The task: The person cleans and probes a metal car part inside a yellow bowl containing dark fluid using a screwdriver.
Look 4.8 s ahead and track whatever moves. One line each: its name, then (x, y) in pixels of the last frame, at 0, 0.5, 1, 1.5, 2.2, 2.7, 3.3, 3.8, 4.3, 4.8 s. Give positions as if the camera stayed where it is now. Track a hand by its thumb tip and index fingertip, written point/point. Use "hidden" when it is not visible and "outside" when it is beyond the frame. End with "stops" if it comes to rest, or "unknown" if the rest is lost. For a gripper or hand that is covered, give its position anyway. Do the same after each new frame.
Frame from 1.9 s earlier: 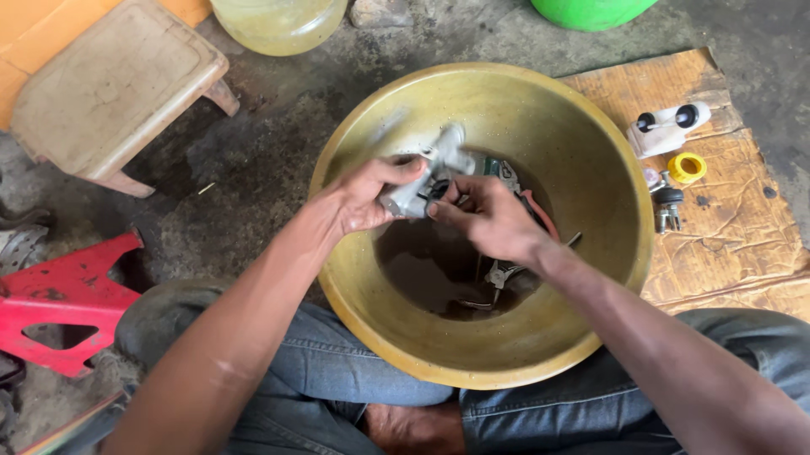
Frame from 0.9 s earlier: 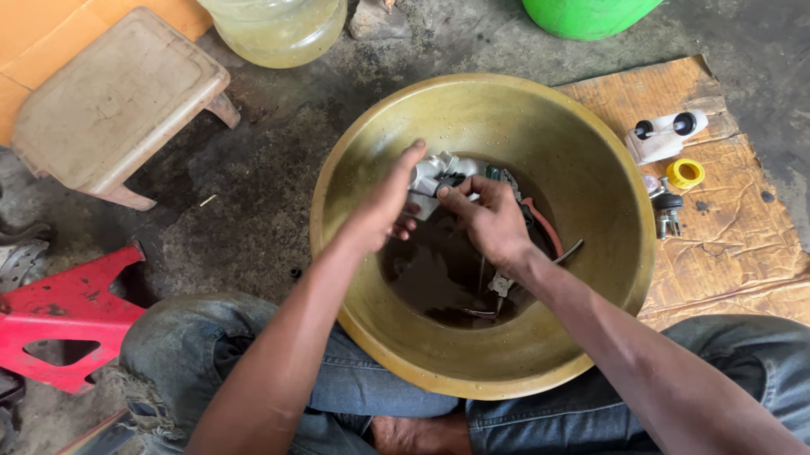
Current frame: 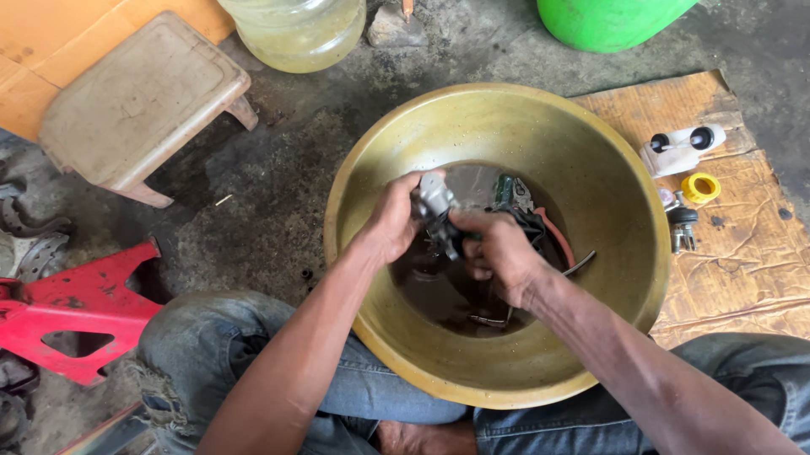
silver metal brake master cylinder: (435, 212) (428, 240) (422, 251) (443, 265) (429, 222) (442, 274) (442, 250) (428, 223) (432, 251) (431, 251)
black cloth rag: (458, 236) (460, 229) (485, 249) (463, 223) (454, 217) (446, 227) (531, 248) (520, 215) (476, 241) (503, 240)
left hand: (429, 173)/(445, 181) (419, 160)/(429, 189) (422, 168)/(434, 208) (440, 184)/(450, 207) (438, 199)/(437, 204) (440, 205)/(448, 214) (439, 200)/(432, 195) (440, 199)/(431, 209) (418, 190)/(424, 198) (413, 181)/(431, 202)
right hand: (457, 214)/(456, 228) (448, 223)/(453, 246) (468, 217)/(479, 229) (450, 221)/(456, 215) (457, 219)/(456, 225) (465, 240)/(458, 228) (453, 222)/(464, 221) (458, 222)/(462, 229) (469, 224)/(477, 232) (495, 208)/(496, 201)

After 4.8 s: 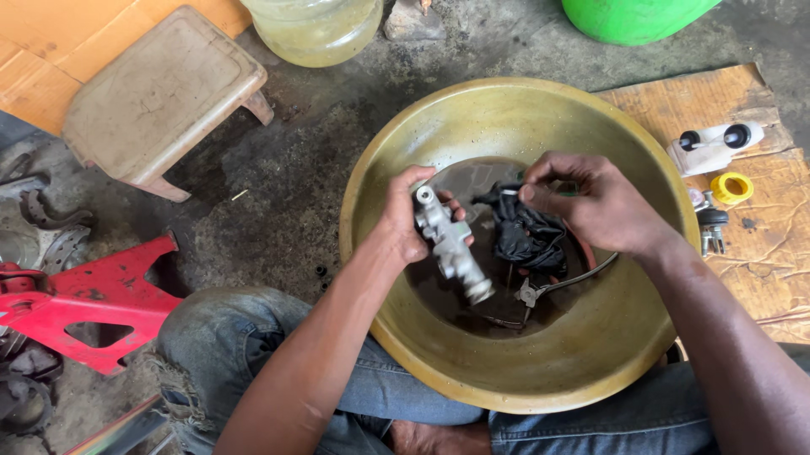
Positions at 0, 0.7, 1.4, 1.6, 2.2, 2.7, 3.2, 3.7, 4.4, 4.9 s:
silver metal brake master cylinder: (449, 243) (445, 224) (446, 207) (459, 211) (459, 218) (456, 217) (459, 222) (442, 208) (453, 211) (449, 209)
black cloth rag: (525, 233) (533, 241) (524, 231) (529, 235) (482, 229) (499, 246) (495, 248) (509, 234) (495, 240) (493, 237)
green-handled screwdriver: (547, 186) (537, 197) (537, 191) (537, 193) (503, 209) (506, 209) (508, 208) (540, 198) (514, 213) (518, 211)
left hand: (432, 171)/(449, 192) (459, 180)/(460, 183) (437, 174)/(470, 167) (460, 180)/(488, 175) (446, 172)/(473, 183) (445, 186)/(469, 187) (451, 177)/(477, 187) (428, 173)/(453, 175) (435, 182)/(460, 184) (433, 178)/(459, 180)
right hand: (518, 199)/(519, 192) (514, 223)/(508, 199) (512, 212)/(508, 208) (509, 214)/(502, 206) (499, 216)/(475, 198) (494, 221)/(481, 200) (488, 219)/(488, 210) (517, 204)/(503, 186) (504, 220)/(494, 207) (507, 214)/(501, 203)

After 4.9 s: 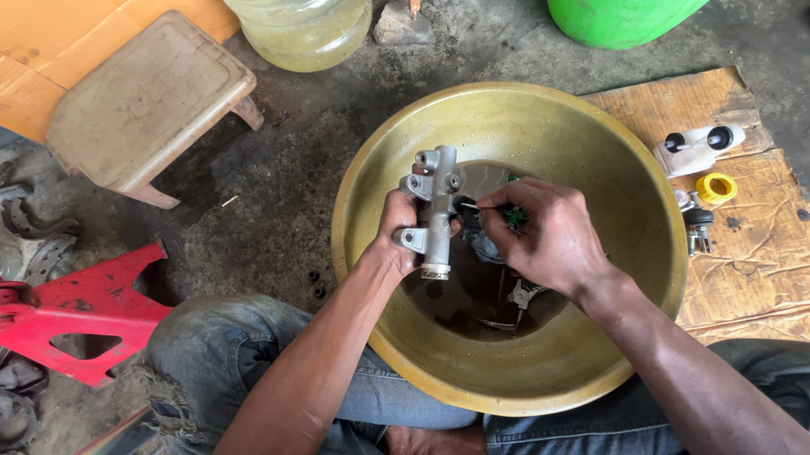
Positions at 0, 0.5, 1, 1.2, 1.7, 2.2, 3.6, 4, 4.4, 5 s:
silver metal brake master cylinder: (439, 212) (446, 221) (440, 210) (441, 206) (428, 220) (448, 193) (448, 182) (445, 197) (460, 190) (446, 205)
black cloth rag: (482, 240) (478, 248) (477, 235) (478, 229) (485, 258) (483, 249) (492, 245) (489, 249) (496, 252) (487, 249)
green-handled screwdriver: (506, 214) hidden hidden hidden hidden hidden hidden hidden hidden (498, 234)
left hand: (422, 182)/(448, 184) (433, 165)/(467, 197) (420, 162)/(454, 171) (421, 167)/(451, 167) (446, 160)/(464, 160) (449, 199)/(459, 163) (452, 212)/(458, 196) (387, 129)/(392, 185) (451, 212)/(455, 198) (390, 169)/(394, 172)
right hand: (495, 217)/(489, 206) (490, 235)/(480, 221) (476, 227)/(472, 223) (481, 222)/(478, 210) (474, 230)/(463, 209) (477, 226)/(482, 219) (489, 209)/(494, 207) (482, 209)/(482, 208) (485, 214)/(492, 214) (484, 215)/(484, 209)

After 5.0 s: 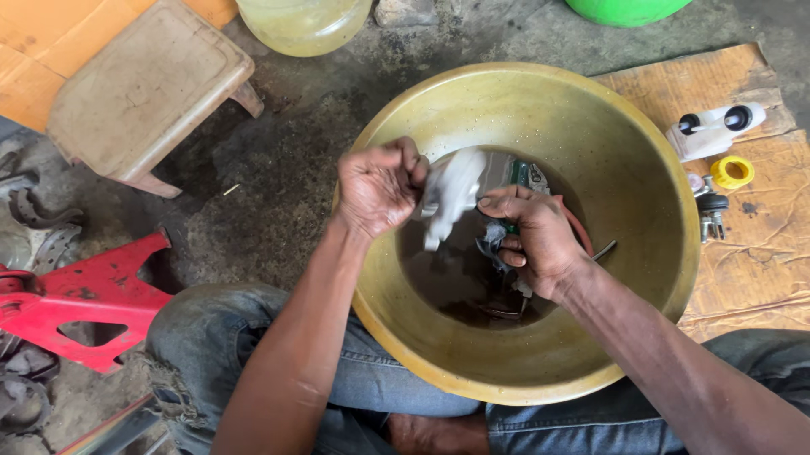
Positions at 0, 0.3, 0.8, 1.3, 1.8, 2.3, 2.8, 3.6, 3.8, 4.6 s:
silver metal brake master cylinder: (453, 195) (459, 188) (464, 177) (459, 188) (470, 185) (469, 180) (460, 199) (428, 176) (435, 185) (455, 197)
black cloth rag: (495, 240) (484, 240) (487, 244) (499, 235) (513, 235) (504, 240) (501, 244) (505, 244) (504, 257) (495, 223)
green-handled screwdriver: (506, 225) hidden hidden hidden hidden hidden (516, 191) (524, 221) hidden hidden
left hand: (396, 159)/(401, 162) (457, 156)/(441, 162) (440, 152)/(479, 163) (420, 194)/(436, 130) (444, 200)/(473, 160) (453, 212)/(469, 159) (460, 192)/(466, 189) (402, 144)/(448, 139) (415, 152)/(455, 144) (460, 167)/(474, 175)
right hand: (493, 206)/(492, 199) (483, 209)/(488, 208) (481, 213)/(489, 207) (499, 191)/(487, 187) (508, 187)/(497, 177) (496, 203)/(496, 185) (492, 202)/(487, 182) (501, 199)/(489, 199) (492, 223)/(488, 217) (486, 211)/(484, 198)

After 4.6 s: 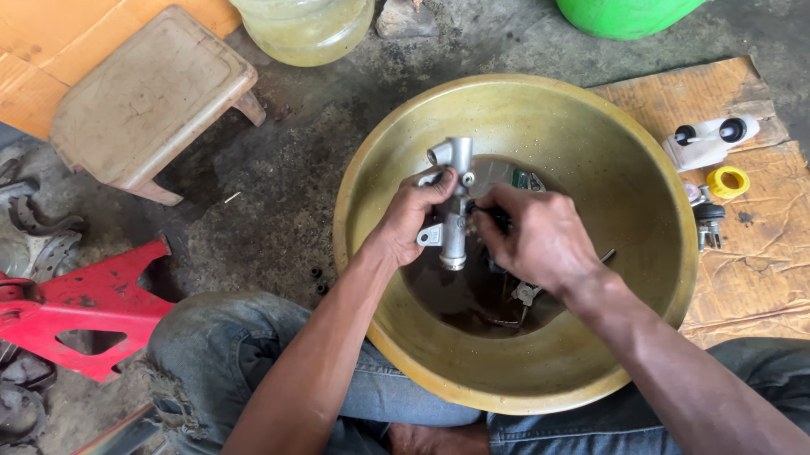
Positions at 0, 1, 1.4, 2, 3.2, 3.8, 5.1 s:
silver metal brake master cylinder: (453, 202) (447, 196) (417, 183) (419, 188) (426, 181) (425, 190) (448, 190)
black cloth rag: (496, 230) (515, 244) (517, 246) (515, 208) (497, 191) stops
small blue tool: hidden hidden hidden hidden hidden (494, 249) (473, 196)
left hand: (457, 172)/(472, 181) (446, 171)/(456, 176) (434, 168)/(433, 166) (416, 167)/(431, 168) (448, 171)/(445, 166) (459, 188)/(450, 185) (473, 215)/(472, 183)
right hand: (484, 216)/(482, 203) (494, 216)/(496, 216) (547, 209)/(529, 191) (536, 202)/(544, 177) (482, 282)/(469, 282) (494, 231)/(484, 215) (480, 193)/(479, 195)

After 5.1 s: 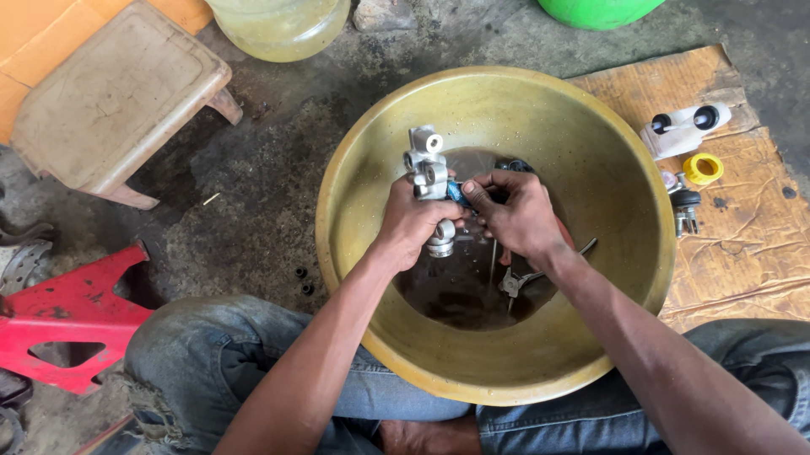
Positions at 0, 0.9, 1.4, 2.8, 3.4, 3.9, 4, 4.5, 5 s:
silver metal brake master cylinder: (432, 187) (417, 194) (423, 188) (383, 175) (382, 171) (385, 170) (384, 170) (391, 173) (384, 169)
small blue tool: (457, 192) (448, 196) (470, 195) (445, 213) (444, 216) (446, 208) (449, 205) (460, 207) (431, 229)
left hand: (457, 211)/(456, 180) (442, 183)/(442, 177) (447, 172)/(451, 173) (416, 159)/(398, 158) (411, 156)/(395, 153) (411, 153)/(393, 146) (411, 153)/(394, 146) (417, 158)/(401, 147) (417, 163)/(399, 147)
right hand: (464, 189)/(462, 191) (468, 221)/(456, 190) (492, 187)/(471, 174) (482, 247)/(442, 221) (483, 238)/(439, 224) (487, 223)/(455, 214) (483, 216)/(458, 209) (498, 215)/(463, 202) (484, 234)/(442, 225)

